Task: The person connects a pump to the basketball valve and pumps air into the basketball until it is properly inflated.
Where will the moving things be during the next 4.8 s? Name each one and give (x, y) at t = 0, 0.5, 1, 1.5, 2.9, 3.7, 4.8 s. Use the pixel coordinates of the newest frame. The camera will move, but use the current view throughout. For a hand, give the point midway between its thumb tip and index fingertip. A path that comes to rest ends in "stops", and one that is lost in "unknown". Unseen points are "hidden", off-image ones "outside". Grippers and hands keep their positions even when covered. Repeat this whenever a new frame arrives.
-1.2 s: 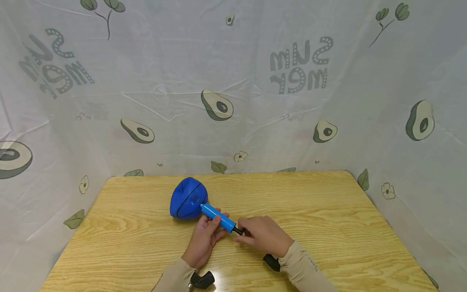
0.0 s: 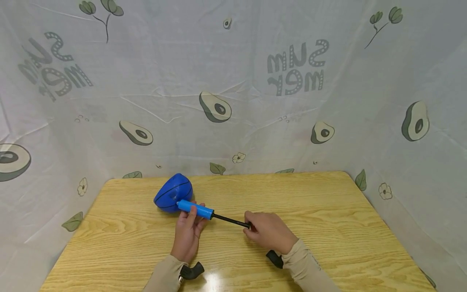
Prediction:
small blue basketball: (174, 193) (174, 196) (185, 201) (185, 201) (176, 194) stops
blue hand pump with black plunger: (201, 212) (209, 214) (219, 221) (218, 219) (204, 213) (204, 213) (208, 215)
left hand: (199, 204) (210, 207) (222, 214) (220, 213) (201, 205) (203, 206) (208, 208)
right hand: (250, 230) (246, 234) (242, 238) (242, 235) (251, 229) (251, 231) (246, 233)

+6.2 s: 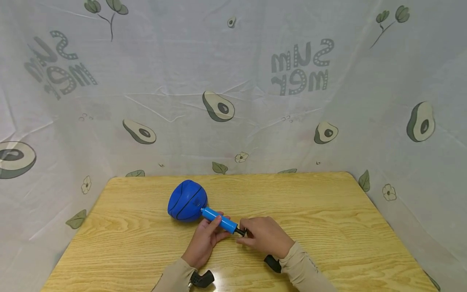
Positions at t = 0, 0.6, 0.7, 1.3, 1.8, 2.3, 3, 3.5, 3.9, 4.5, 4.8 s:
small blue basketball: (188, 201) (186, 200) (186, 200) (186, 199) (179, 195) (175, 193) (172, 194) (171, 194) (174, 197) (182, 203) (182, 203)
blue hand pump with black plunger: (222, 221) (220, 220) (220, 220) (218, 218) (209, 212) (205, 210) (204, 210) (206, 211) (211, 214) (220, 220) (219, 219)
left hand: (226, 214) (224, 213) (223, 213) (220, 211) (207, 204) (202, 202) (201, 203) (205, 204) (211, 207) (223, 213) (223, 212)
right hand: (244, 238) (244, 235) (244, 235) (245, 232) (251, 229) (254, 230) (256, 225) (256, 227) (253, 230) (248, 232) (247, 231)

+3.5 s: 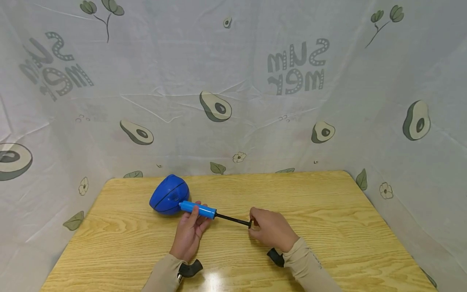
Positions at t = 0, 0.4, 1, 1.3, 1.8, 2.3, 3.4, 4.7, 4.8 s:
small blue basketball: (169, 195) (171, 198) (180, 203) (179, 203) (180, 203) (180, 203) (169, 197) stops
blue hand pump with black plunger: (204, 211) (209, 214) (218, 220) (217, 219) (218, 219) (218, 219) (201, 210) (206, 212) (208, 213)
left hand: (203, 204) (209, 207) (221, 213) (221, 212) (220, 212) (220, 211) (198, 203) (207, 206) (208, 207)
right hand: (254, 227) (251, 229) (245, 232) (245, 231) (242, 233) (243, 233) (251, 225) (250, 229) (248, 230)

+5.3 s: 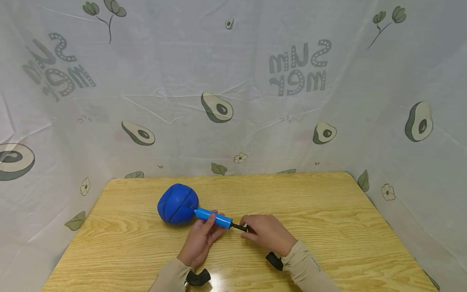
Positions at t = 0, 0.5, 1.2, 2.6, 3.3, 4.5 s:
small blue basketball: (178, 204) (181, 207) (182, 206) (171, 197) (169, 197) (181, 206)
blue hand pump with black plunger: (217, 220) (220, 221) (220, 220) (203, 210) (203, 211) (220, 221)
left hand: (220, 213) (224, 215) (222, 214) (200, 204) (199, 204) (221, 214)
right hand: (245, 230) (244, 232) (244, 233) (253, 225) (252, 226) (244, 233)

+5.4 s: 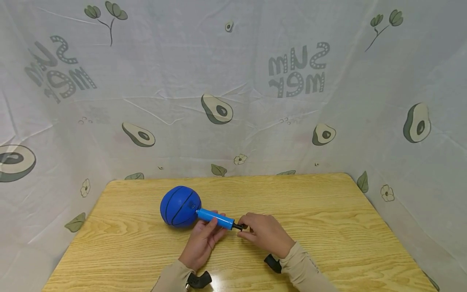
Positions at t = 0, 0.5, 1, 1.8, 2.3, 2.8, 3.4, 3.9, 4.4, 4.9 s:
small blue basketball: (180, 207) (176, 203) (170, 199) (170, 200) (174, 206) (179, 207) (179, 205) (172, 201) (167, 198) (167, 200)
blue hand pump with black plunger: (218, 220) (212, 216) (201, 211) (207, 213) (215, 218) (220, 222) (218, 220) (207, 214) (200, 211) (204, 214)
left hand: (221, 215) (212, 210) (199, 205) (206, 208) (217, 213) (223, 216) (220, 213) (205, 207) (197, 205) (203, 208)
right hand: (243, 232) (245, 231) (249, 227) (252, 227) (247, 232) (244, 235) (244, 235) (247, 231) stops

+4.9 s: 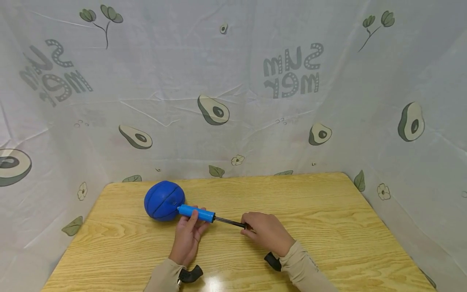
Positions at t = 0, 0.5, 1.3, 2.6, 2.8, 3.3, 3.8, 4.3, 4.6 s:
small blue basketball: (164, 201) (173, 208) (179, 205) (166, 200) (164, 200) (167, 205) (179, 207) stops
blue hand pump with black plunger: (202, 215) (213, 220) (217, 221) (200, 212) (200, 213) (209, 216) (219, 223) (218, 222) (215, 219)
left hand: (201, 209) (215, 214) (218, 214) (195, 205) (196, 206) (208, 210) (220, 217) (221, 216) (216, 213)

